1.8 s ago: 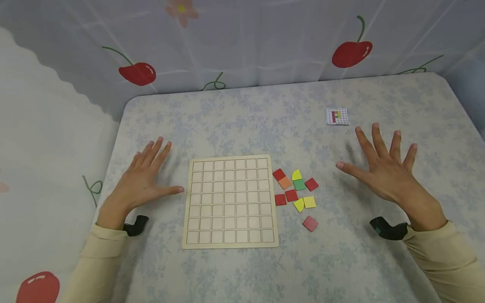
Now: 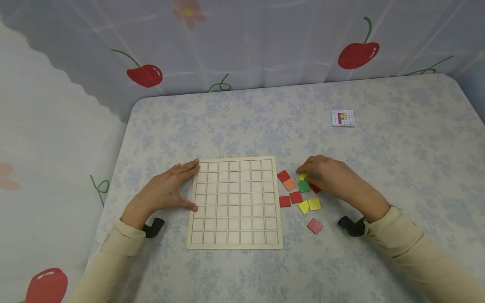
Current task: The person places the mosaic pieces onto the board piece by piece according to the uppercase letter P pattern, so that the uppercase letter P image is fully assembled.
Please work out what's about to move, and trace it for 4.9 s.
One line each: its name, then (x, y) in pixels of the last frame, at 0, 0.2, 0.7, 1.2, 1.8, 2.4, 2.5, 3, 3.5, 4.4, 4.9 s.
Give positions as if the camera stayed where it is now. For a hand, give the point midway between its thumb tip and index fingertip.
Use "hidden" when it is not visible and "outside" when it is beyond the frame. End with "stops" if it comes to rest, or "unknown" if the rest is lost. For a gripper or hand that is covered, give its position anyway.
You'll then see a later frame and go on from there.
yellow quarter-circle tile: (303, 176) (308, 173) (308, 174) (289, 167) (248, 176) (241, 176) stops
orange square tile: (289, 184) (289, 184) (289, 184) (289, 184) (289, 184) (289, 184) (289, 184) (289, 184) (288, 183) (287, 184) (254, 175)
right hand: (305, 177) (311, 170) (309, 176) (290, 170) (249, 176) (246, 191) (248, 192) (288, 188) (294, 190) (289, 187) (256, 177)

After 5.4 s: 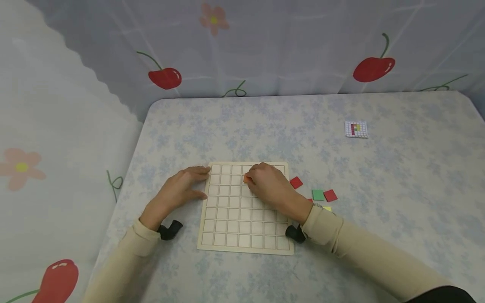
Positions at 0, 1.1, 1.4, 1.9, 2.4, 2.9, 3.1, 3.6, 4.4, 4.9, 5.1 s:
red square tile: (296, 183) (296, 183) (296, 183) (296, 183) (296, 183) (295, 183) (295, 183) (299, 182) (244, 176) (233, 179) (233, 179)
right hand: (251, 183) (247, 184) (247, 184) (247, 184) (252, 195) (291, 187) (297, 182) (301, 185) (246, 179) (235, 184) (238, 186)

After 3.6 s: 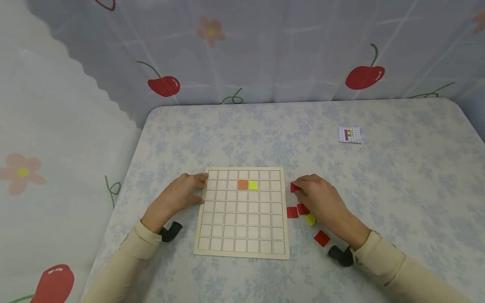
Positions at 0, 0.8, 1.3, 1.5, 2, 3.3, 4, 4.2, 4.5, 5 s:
red square tile: (294, 187) (241, 181) (230, 184) stops
red square tile: (293, 212) (293, 212) (293, 212) (293, 212) (293, 212) (292, 200) (236, 195) (231, 194) stops
right hand: (296, 189) (243, 184) (232, 189) (235, 191) (237, 202) (292, 204) (238, 198) (234, 197) (234, 201) (237, 210)

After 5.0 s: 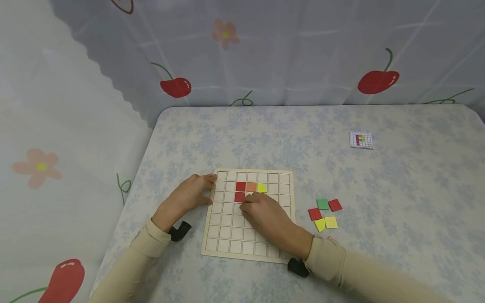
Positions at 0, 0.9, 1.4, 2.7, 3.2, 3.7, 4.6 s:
red square tile: (314, 214) (315, 215) (313, 211) (237, 208) stops
right hand: (245, 212) (313, 217) (315, 214) (242, 210) (243, 220) (270, 226) (339, 210)

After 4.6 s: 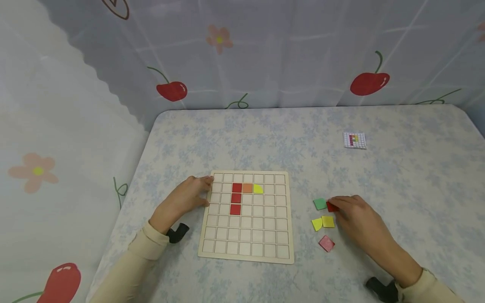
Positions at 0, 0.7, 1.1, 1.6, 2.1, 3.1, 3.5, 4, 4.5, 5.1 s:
red square tile: (332, 206) (292, 210) (247, 219) (232, 220) stops
red square tile: (327, 243) (327, 243) (327, 243) (327, 243) (327, 243) (327, 244) (325, 242) (285, 240) (237, 235) (231, 234)
right hand: (334, 209) (294, 213) (249, 221) (236, 225) (241, 235) (324, 245) (324, 245) (286, 243) (239, 237) (233, 242)

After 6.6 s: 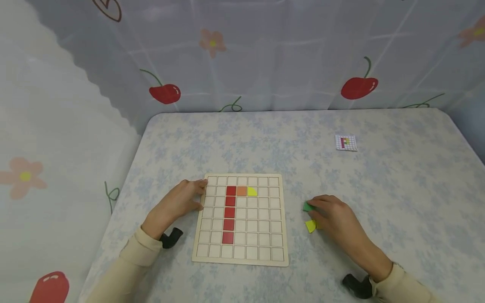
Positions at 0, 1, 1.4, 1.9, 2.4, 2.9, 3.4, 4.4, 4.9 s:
green square tile: (308, 207) (239, 211) stops
yellow quarter-circle tile: (311, 226) (311, 226) (311, 226) (311, 226) (310, 226) (308, 225) (262, 216) (250, 213) (251, 214)
right hand: (310, 210) (242, 213) (243, 218) (262, 229) (307, 226) (306, 228) (261, 218) (252, 224) (279, 231)

